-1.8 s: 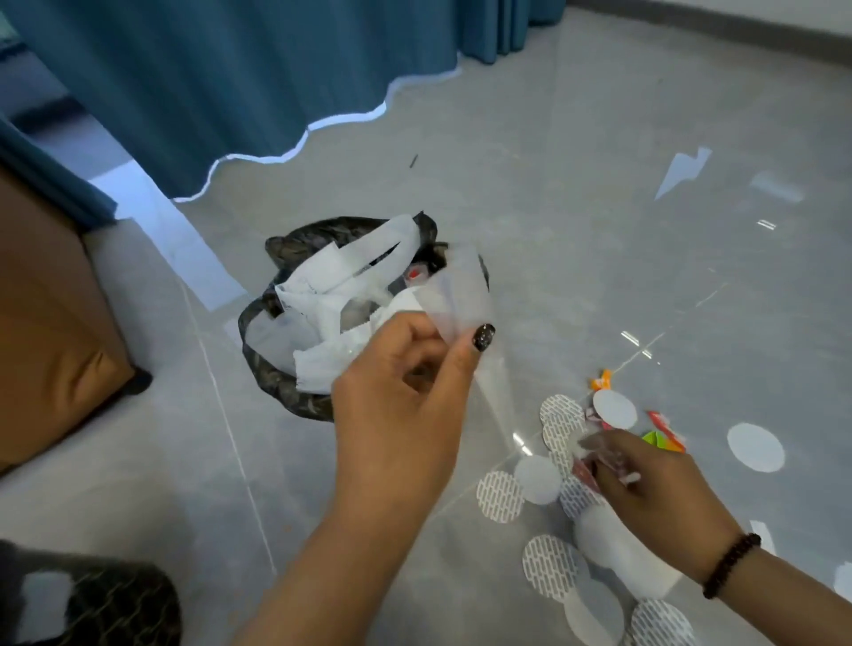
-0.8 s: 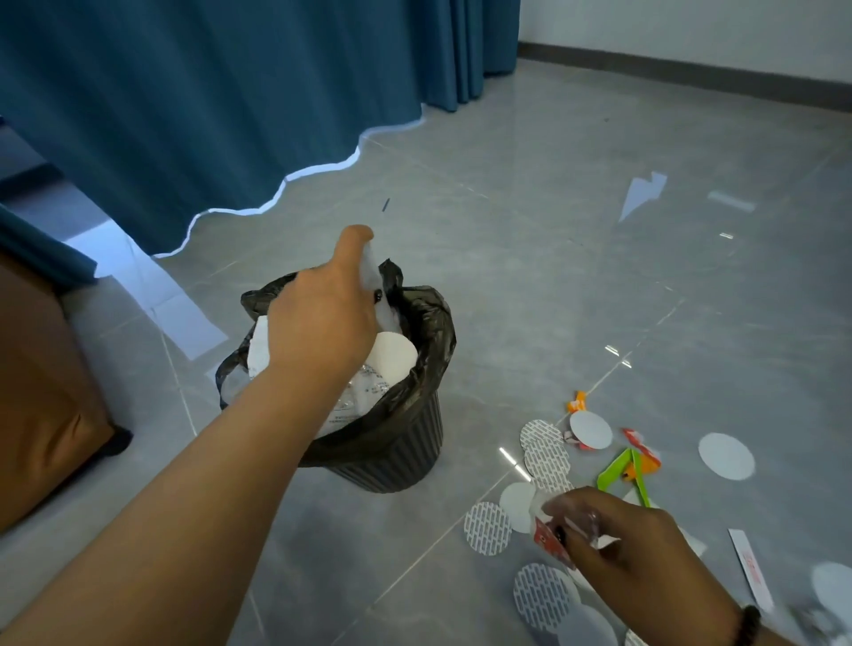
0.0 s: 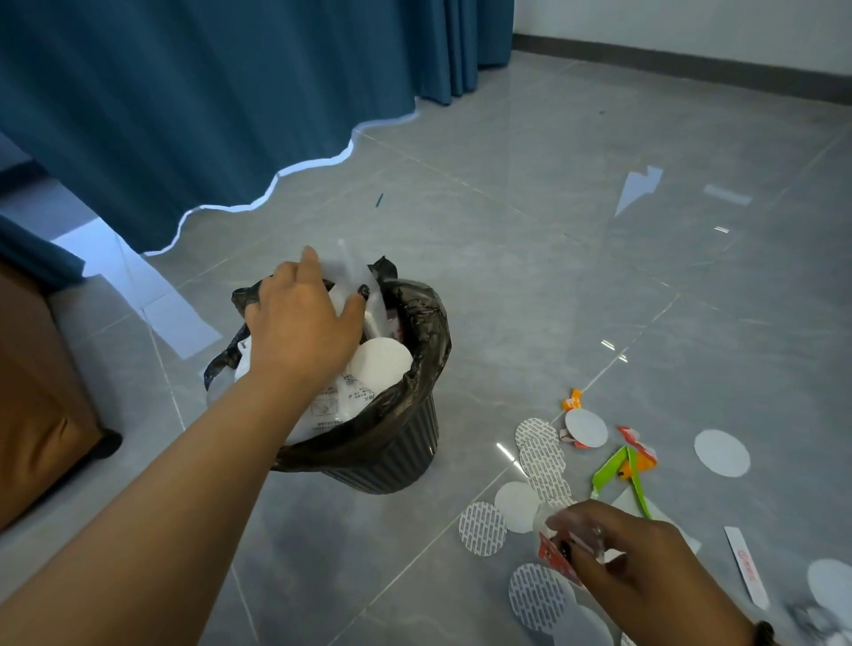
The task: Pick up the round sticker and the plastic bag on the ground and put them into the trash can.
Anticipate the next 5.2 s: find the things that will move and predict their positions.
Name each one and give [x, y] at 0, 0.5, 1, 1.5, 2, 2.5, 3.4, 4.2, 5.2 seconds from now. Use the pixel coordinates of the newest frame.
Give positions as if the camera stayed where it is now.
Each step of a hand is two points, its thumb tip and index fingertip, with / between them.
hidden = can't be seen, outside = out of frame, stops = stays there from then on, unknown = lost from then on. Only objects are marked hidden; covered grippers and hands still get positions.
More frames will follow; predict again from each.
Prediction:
translucent plastic bag: [362, 286] [449, 357] stops
clear wrapper with red label: [562, 546] [564, 517] [571, 487] [539, 518] [533, 502] [374, 333] [358, 377] stops
small bunch of white and printed round stickers: [541, 597] [541, 597] [541, 597] [541, 597] [541, 597] [541, 597] [541, 597] [541, 597] [559, 635]
left hand: [358, 287]/[310, 246] [375, 309]/[366, 262] [560, 515]/[525, 467] [530, 521]/[514, 495] [502, 493]/[499, 482] [304, 430]/[314, 367] [358, 463]/[369, 440] [562, 616]/[564, 571] [564, 616]/[548, 585]
right hand: [550, 546]/[545, 526] [571, 515]/[556, 494] [583, 490]/[577, 471] [574, 511]/[586, 463] [557, 495]/[551, 472] [391, 311]/[393, 292] [367, 386]/[371, 333] outside/[672, 629] outside/[637, 643]

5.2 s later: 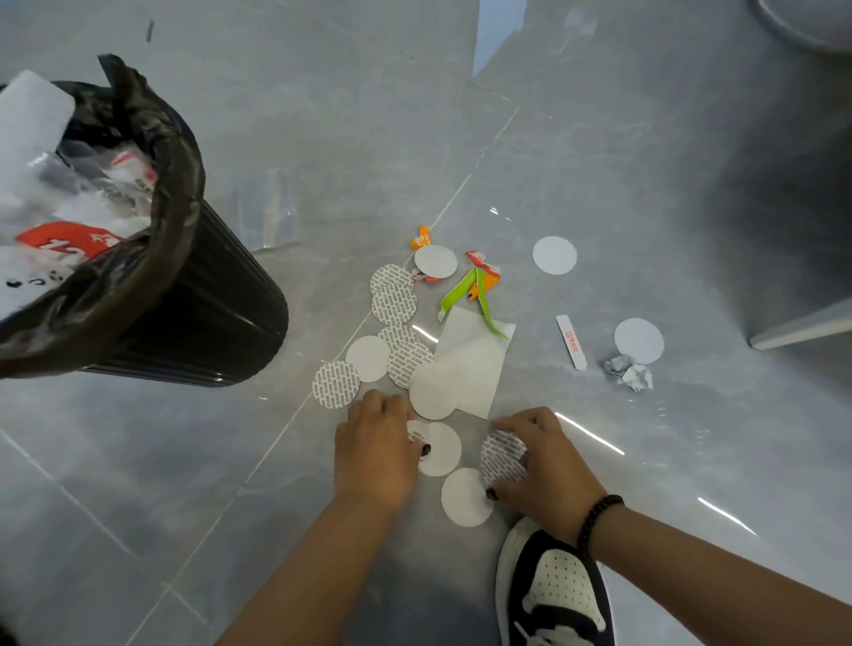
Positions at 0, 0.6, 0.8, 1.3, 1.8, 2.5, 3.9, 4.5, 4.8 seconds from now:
small bunch of white and printed round stickers: [426, 444] [442, 444] [451, 450] [442, 447] [439, 439] [359, 488] outside outside outside
few printed round stickers: [502, 459] [511, 468] [474, 500] [464, 510] [471, 504] [466, 508] [2, 130] hidden hidden
left hand: [426, 427]/[410, 407] [444, 455]/[449, 434] [441, 453]/[448, 421] [439, 457]/[434, 414] [441, 457]/[423, 411] [361, 470]/[346, 481] outside [146, 268]/[49, 158] [155, 286]/[48, 165]
right hand: [491, 484]/[487, 427] [502, 474]/[508, 455] [464, 504]/[460, 464] [474, 510]/[446, 476] [475, 489]/[453, 476] [474, 522]/[464, 498] outside [297, 215]/[298, 198] [263, 268]/[256, 231]

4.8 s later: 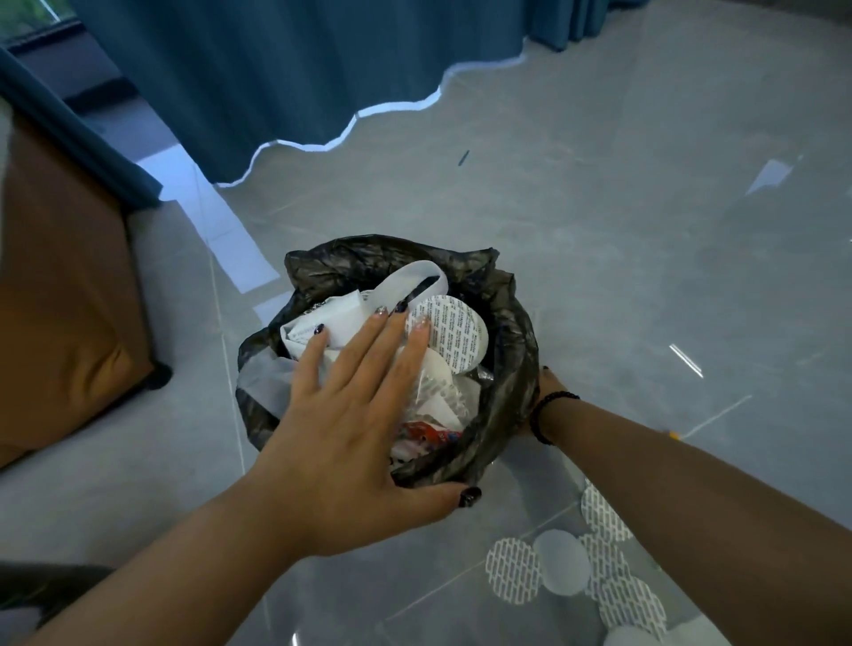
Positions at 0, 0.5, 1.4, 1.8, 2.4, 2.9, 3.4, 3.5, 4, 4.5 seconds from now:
translucent plastic bag: hidden [563, 425] [596, 409] [647, 407] [402, 315] [419, 302] stops
left hand: [467, 487]/[423, 328] [465, 494]/[444, 330] [383, 486]/[434, 389] [346, 460]/[377, 359] [303, 408]/[315, 405] [532, 625]/[546, 628] [534, 594]/[528, 532] [529, 601]/[525, 536] [587, 620]/[564, 520] [581, 593]/[555, 540]
right hand: [490, 407]/[494, 363] [562, 468]/[586, 470] [574, 429]/[632, 440] [635, 341]/[646, 352] [450, 408]/[393, 365] [666, 463]/[591, 434] outside/[648, 601] outside/[640, 606] [637, 643]/[636, 616] [635, 625]/[620, 565]

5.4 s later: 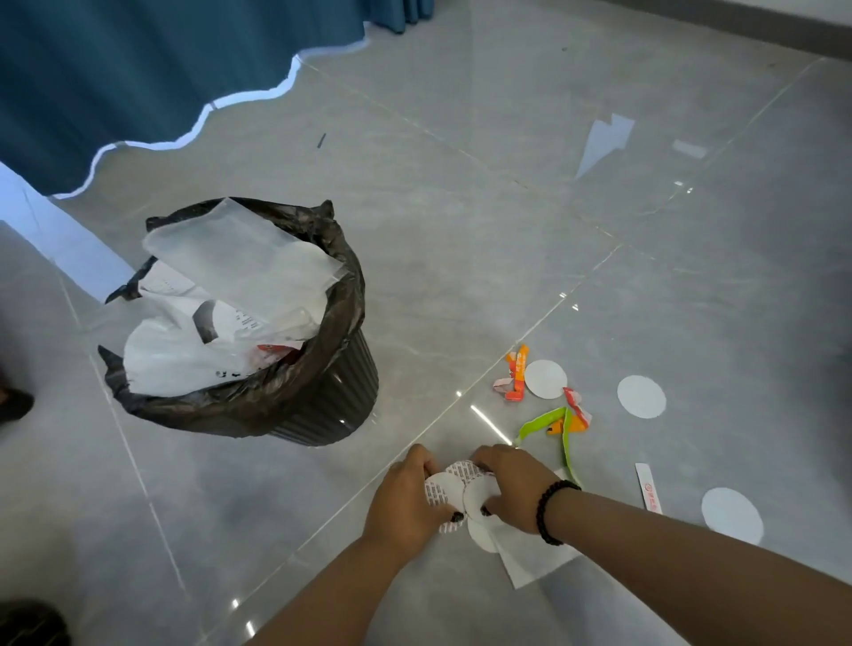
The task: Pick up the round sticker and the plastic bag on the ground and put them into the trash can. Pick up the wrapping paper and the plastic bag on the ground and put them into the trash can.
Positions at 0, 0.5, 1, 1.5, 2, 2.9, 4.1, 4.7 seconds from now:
large bunch of round stickers: [461, 493] [419, 452] [251, 233] [257, 297] [285, 283] stops
white tissue with colorful wrappers: [538, 543] [538, 543] [538, 543] [538, 543] [538, 543] [541, 500] [543, 530] [590, 432]
crumpled paper with white discs and strip: [713, 545] [713, 545] [713, 545] [713, 545] [713, 545] [713, 545] [655, 501] [648, 496]
left hand: [464, 509]/[440, 477] [414, 454]/[404, 441] [177, 275]/[125, 208] [144, 307]/[151, 260] [170, 298]/[140, 249] [548, 520]/[473, 462] [529, 538]/[520, 506] [571, 454]/[558, 449]
right hand: [481, 500]/[469, 461] [417, 432]/[415, 406] [247, 176]/[262, 129] [290, 270]/[303, 226] [448, 289]/[443, 267] [711, 533]/[802, 530] [644, 516]/[665, 462] [638, 519]/[658, 478]

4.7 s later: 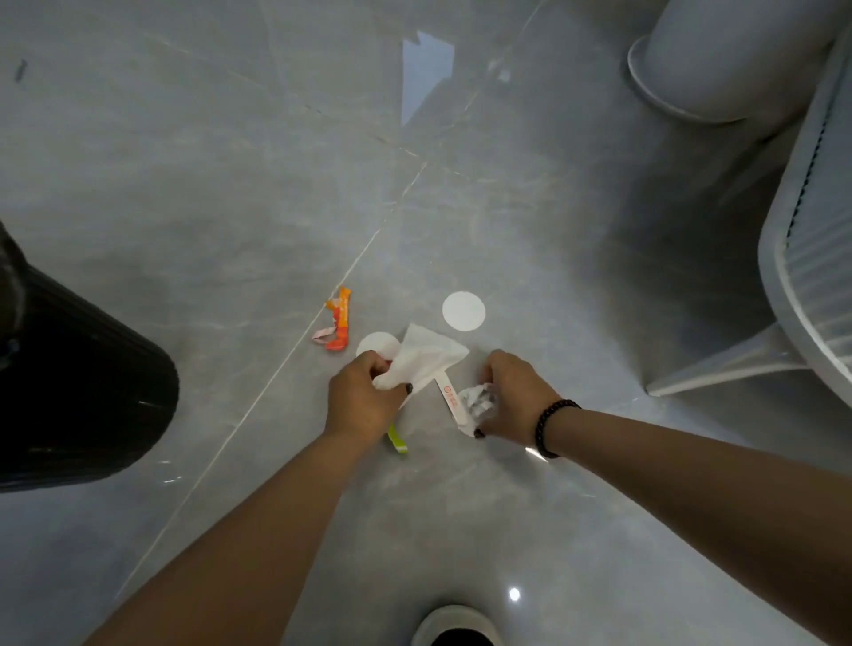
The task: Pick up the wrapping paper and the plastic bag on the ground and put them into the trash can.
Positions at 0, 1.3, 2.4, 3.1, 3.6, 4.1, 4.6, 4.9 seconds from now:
white tissue with colorful wrappers: [418, 360] [386, 343] [385, 405] [337, 402] outside outside outside outside
crumpled paper with white discs and strip: [477, 402] [443, 400] [470, 326] [433, 342] [39, 63] outside outside outside
left hand: [407, 387]/[390, 386] [382, 368]/[364, 345] [350, 424]/[351, 408] [332, 430]/[305, 422] unknown
right hand: [474, 426]/[485, 382] [450, 405]/[444, 393] [469, 338]/[463, 329] [417, 366]/[417, 336] outside outside outside outside

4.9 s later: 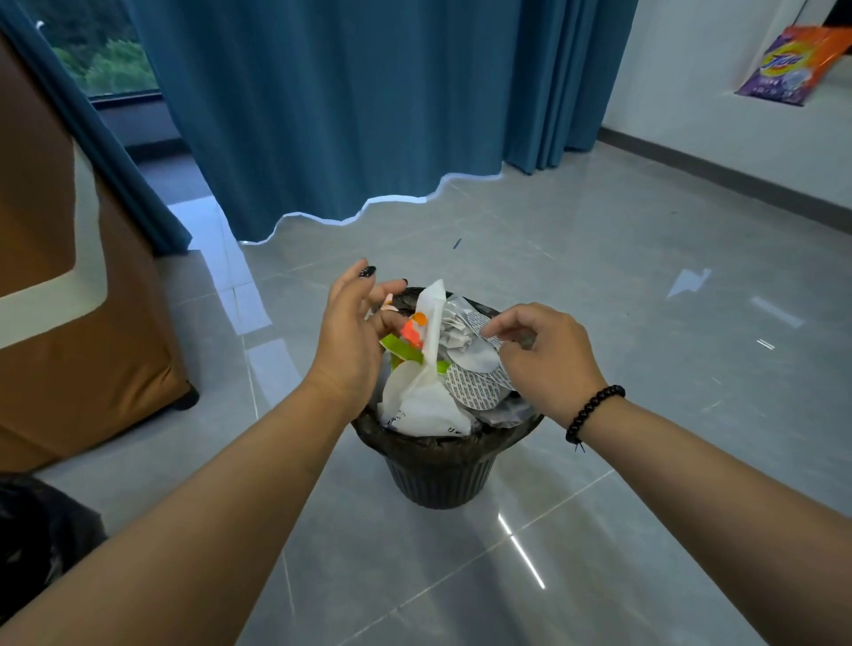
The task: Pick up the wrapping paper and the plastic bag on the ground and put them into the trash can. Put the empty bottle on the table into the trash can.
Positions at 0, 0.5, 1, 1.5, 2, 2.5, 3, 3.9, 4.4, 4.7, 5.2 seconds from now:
empty trash can with black liner: [40, 535] [40, 535] [40, 535] outside outside outside outside outside stops
left hand: [375, 276]/[376, 262] [311, 294]/[332, 272] [66, 404]/[76, 378] outside outside outside outside unknown
right hand: [511, 346]/[481, 336] [449, 309]/[432, 285] [227, 360]/[198, 347] [53, 640]/outside outside outside unknown

